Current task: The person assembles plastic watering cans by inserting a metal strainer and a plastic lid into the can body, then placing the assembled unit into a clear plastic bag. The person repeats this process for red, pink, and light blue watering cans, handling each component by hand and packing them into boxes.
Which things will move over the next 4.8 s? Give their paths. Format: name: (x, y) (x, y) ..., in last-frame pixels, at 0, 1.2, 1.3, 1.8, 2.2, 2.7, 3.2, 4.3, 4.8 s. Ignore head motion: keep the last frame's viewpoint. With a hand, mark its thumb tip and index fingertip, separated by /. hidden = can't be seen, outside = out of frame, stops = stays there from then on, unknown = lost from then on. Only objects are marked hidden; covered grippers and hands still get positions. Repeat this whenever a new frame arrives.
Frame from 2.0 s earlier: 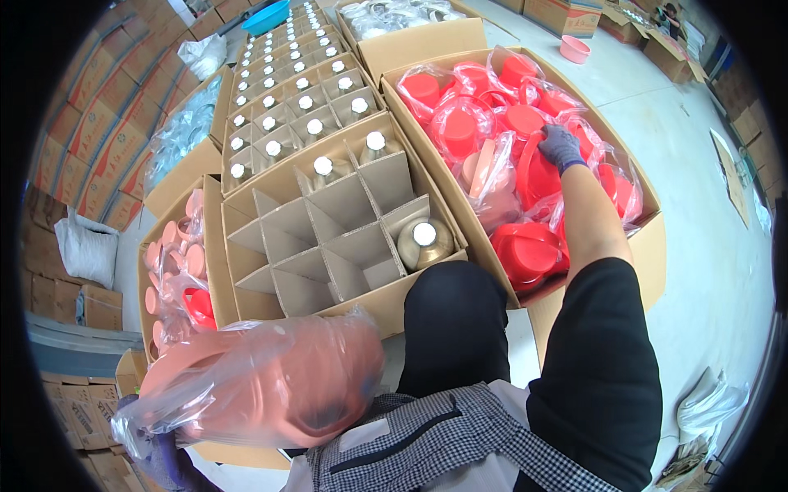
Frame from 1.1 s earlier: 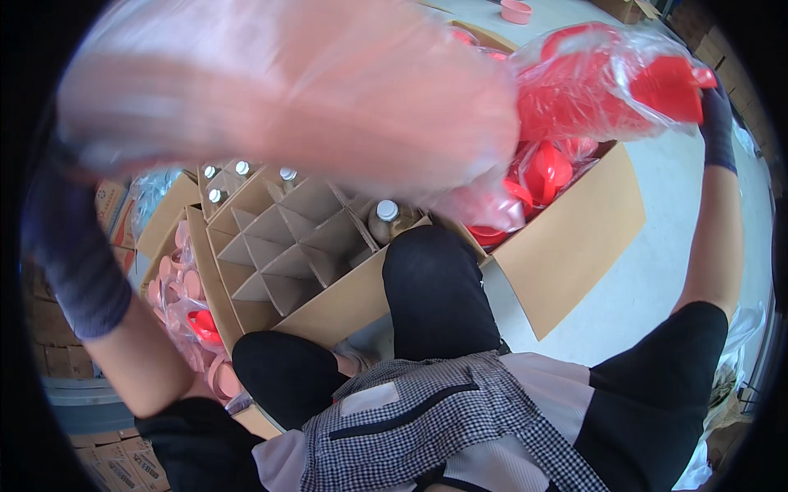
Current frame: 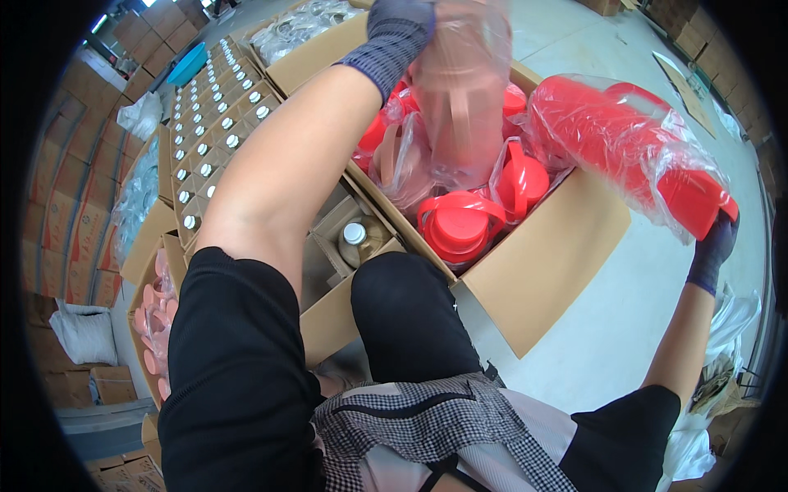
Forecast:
pink thermos jug in clear bag: (462, 96) (363, 251) stops
red thermos jug: (622, 145) (528, 112) (510, 118) (220, 380) (248, 421) (298, 398) (252, 377) (279, 402) (269, 372)
clear plastic bag: (622, 148) (510, 159) (468, 167) (162, 296) (173, 285) stops
left hand: outside (362, 142)/(374, 136) (317, 150)/(327, 143) (213, 243)/(207, 200) (217, 325)/(230, 307) (259, 383)/(241, 372) (277, 428)/(260, 435) (253, 426)/(236, 425) (261, 375)/(263, 369)

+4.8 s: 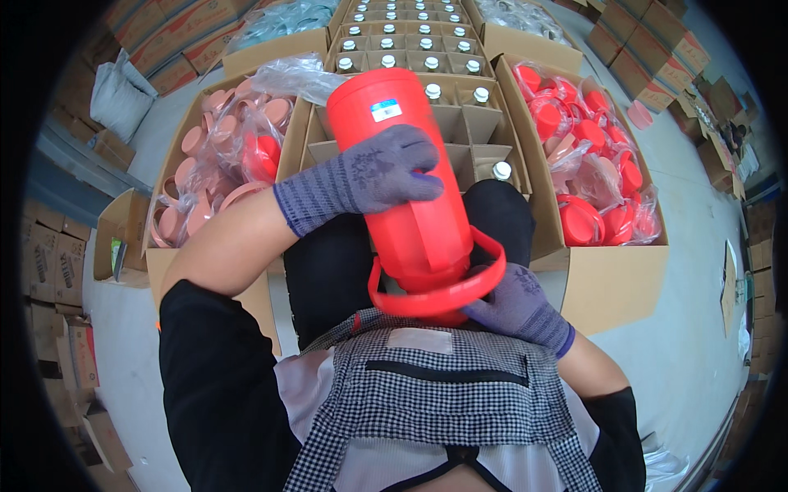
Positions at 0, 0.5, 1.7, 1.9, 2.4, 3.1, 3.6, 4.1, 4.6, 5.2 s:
red thermos jug: (404, 197) (411, 205) (437, 163) (441, 161) (432, 164) stops
red base cap with black center: (369, 81) (412, 132) (441, 120) (446, 115) (420, 70) (423, 119) (412, 123) (413, 108) (415, 81) (415, 81)
silver glass thermos liner: (499, 176) (499, 176) hidden hidden hidden (495, 178) (508, 140) (443, 49) (439, 118) (424, 138)
left hand: (408, 188)/(427, 183) (420, 284)/(433, 278) (407, 84)/(413, 96) (422, 90)/(423, 58) (414, 65)/(422, 58) (406, 97)/(416, 104) (418, 94)/(408, 96) (398, 17)/(433, 19) (426, 140)/(395, 68) (405, 139)/(448, 111)
right hand: (449, 302)/(464, 271) (461, 302)/(449, 296) (487, 118)/(487, 85) (498, 105)/(481, 88) (428, 85)/(422, 53) (485, 156)/(498, 152) (514, 132)/(529, 108) (487, 128)/(462, 104) (476, 144)/(466, 109) (487, 143)/(476, 145)

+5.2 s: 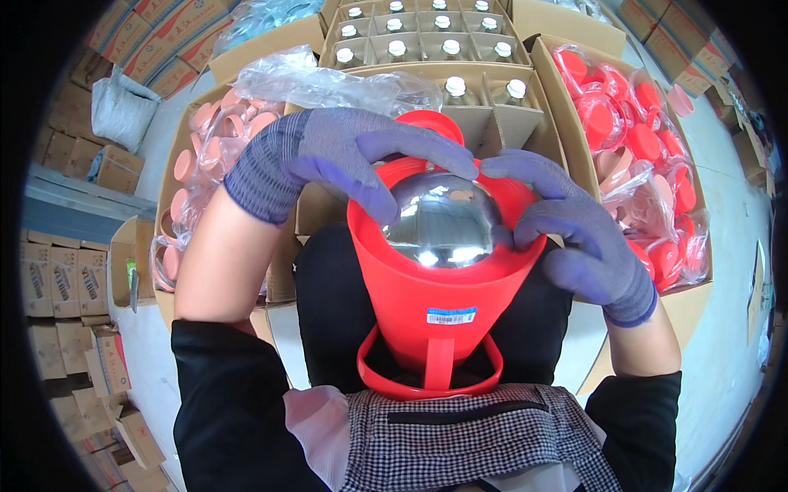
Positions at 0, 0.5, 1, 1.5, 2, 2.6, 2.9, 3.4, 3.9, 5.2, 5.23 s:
red thermos jug: (441, 295) (441, 295) (441, 295) (441, 295) (453, 273) (458, 270) (469, 290) (450, 273) (468, 266) (424, 347) (428, 353)
red base cap with black center: (427, 127) (410, 121) (416, 99) (441, 108) (421, 177) (458, 180) (460, 171) (448, 169) (469, 175) (479, 288) (485, 300)
silver glass thermos liner: (441, 221) (438, 203) (439, 215) (439, 215) hidden hidden hidden hidden hidden hidden hidden
left hand: (411, 227)/(478, 163) (412, 247)/(463, 173) (375, 129)/(400, 74) (330, 145)/(338, 86) (355, 283)/(410, 148) (436, 266)/(451, 158) (507, 256)/(484, 157) (539, 253)/(532, 169) (423, 167)/(427, 99) (422, 186)/(472, 161) (421, 179)/(479, 165)
right hand: (538, 239)/(520, 217) (410, 155)/(411, 132) (423, 81)/(418, 93) (532, 114)/(499, 124) (521, 126)/(505, 102) (456, 174)/(440, 144) (441, 146)/(420, 121) (456, 147)/(426, 132) (518, 167)/(478, 116) (577, 300)/(542, 268) (578, 314)/(547, 281)

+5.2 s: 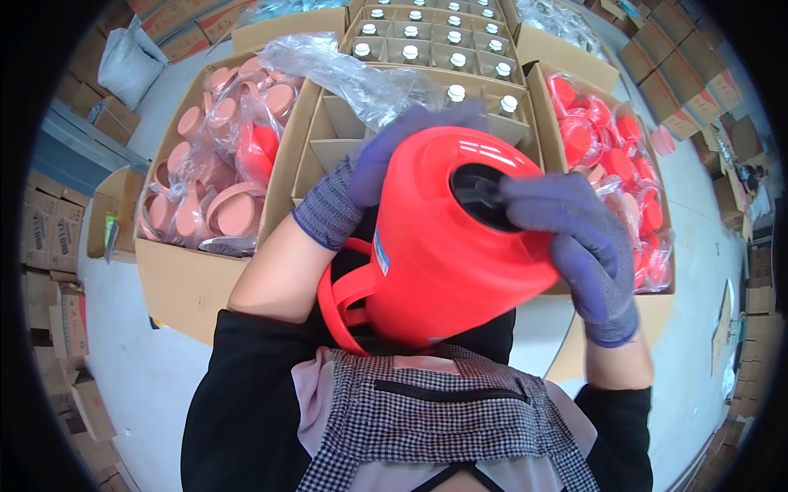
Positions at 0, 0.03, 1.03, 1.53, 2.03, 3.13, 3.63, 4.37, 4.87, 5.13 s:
red thermos jug: (425, 264) (428, 270) (417, 306) (419, 299) (413, 302) (443, 248) (411, 316) (384, 276) (420, 371) (366, 374)
clear plastic bag: (351, 80) (351, 80) (351, 80) (351, 80) (351, 80) (426, 114) (466, 218) (439, 312) (465, 370) (373, 272)
red base cap with black center: (478, 207) (482, 215) (528, 283) (523, 283) (510, 290) (471, 226) (417, 293) hidden hidden hidden
left hand: (434, 143)/(473, 135) (434, 138)/(477, 140) (472, 224)/(501, 218) (473, 225)/(499, 221) (466, 220)/(488, 228) (370, 194)/(372, 180) (336, 366)/(363, 317) (151, 264)/(192, 230) (362, 376)/(380, 303) (404, 373)/(404, 293)
right hand: (550, 229)/(523, 206) (553, 237)/(528, 212) (579, 273)/(528, 289) (548, 294)/(529, 267) (540, 276)/(511, 279) (561, 197)/(550, 192) (454, 328)/(440, 318) (432, 392)/(408, 382) (577, 386)/(563, 370) (395, 420)/(397, 388)

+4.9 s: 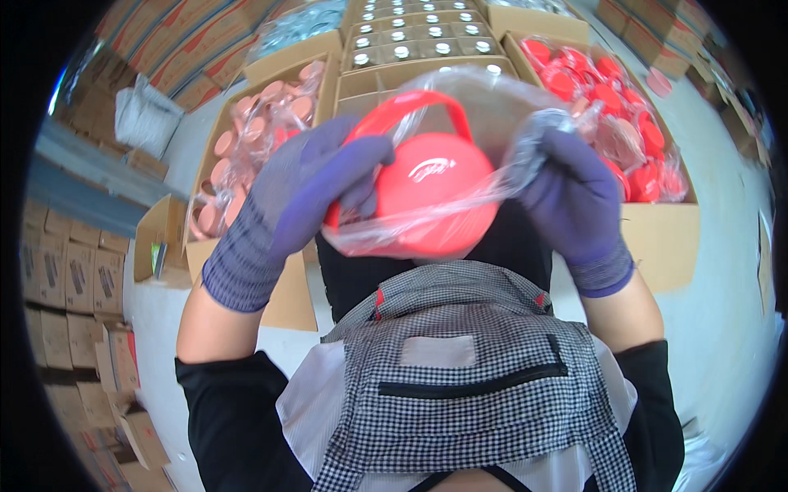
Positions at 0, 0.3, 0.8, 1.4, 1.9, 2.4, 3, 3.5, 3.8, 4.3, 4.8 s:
red thermos jug: (425, 191) (383, 200) (444, 80) outside (189, 104) (199, 148) (236, 147) (257, 167) (260, 163) (251, 162) (251, 162)
clear plastic bag: (449, 160) (399, 142) (456, 68) (503, 16) (203, 105) (205, 149) (237, 148) (250, 163) stops
pink thermos jug with flower print: (223, 173) (223, 173) (223, 173) (223, 173) (223, 173) (223, 173) (223, 173) (223, 173) (223, 173) (225, 175) (188, 163)
left hand: (379, 199)/(384, 137) (409, 186)/(400, 133) unknown
right hand: (541, 145)/(513, 125) (400, 196)/(389, 140) (648, 149)/(658, 144) (646, 134)/(647, 115) (459, 118)/(439, 92) (433, 174)/(423, 155) (438, 172)/(431, 156) (439, 169)/(434, 156) (446, 172)/(440, 158) (452, 176)/(446, 159) (413, 161)/(406, 146)

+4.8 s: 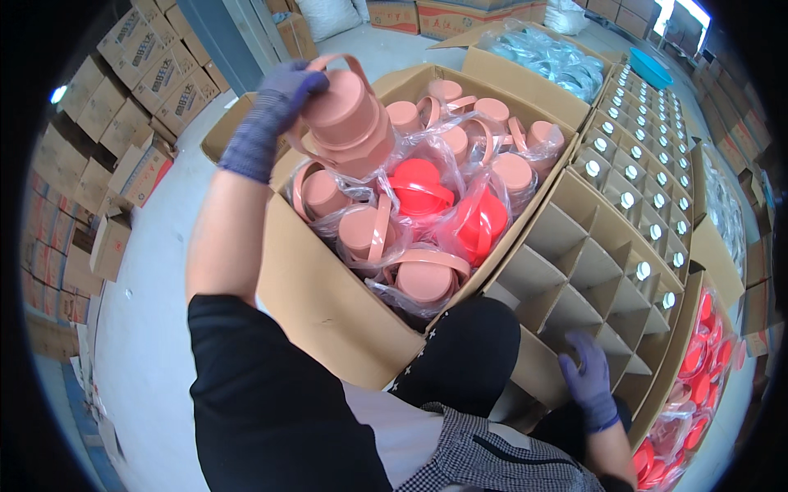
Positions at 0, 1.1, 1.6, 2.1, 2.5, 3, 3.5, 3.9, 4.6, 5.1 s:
pink thermos jug with flower print: (348, 123) (627, 435) (590, 474) (602, 449) (642, 441) (629, 446) (615, 433) (619, 423) stops
pink base cap with black center: hidden (724, 370) (653, 404) (637, 387) (659, 397) (654, 393) (639, 389) (655, 298) (661, 287) (682, 304)
left hand: (321, 82)/(320, 76) (503, 485)/(510, 476) (577, 489)/(584, 481) (623, 368)/(638, 335) (661, 430)/(679, 392) (654, 358)/(644, 354) (614, 437)/(648, 391) (677, 287)/(675, 255) (647, 298)/(666, 263) (649, 329)/(677, 303)
right hand: (562, 359)/(570, 337) (731, 336)/(730, 325) (627, 358)/(645, 344) (634, 418)/(652, 393) (679, 366)/(675, 342) (664, 421)/(675, 399) (643, 358)/(644, 334) (665, 298)/(672, 270) (678, 289)/(651, 268) (677, 307)/(681, 282)

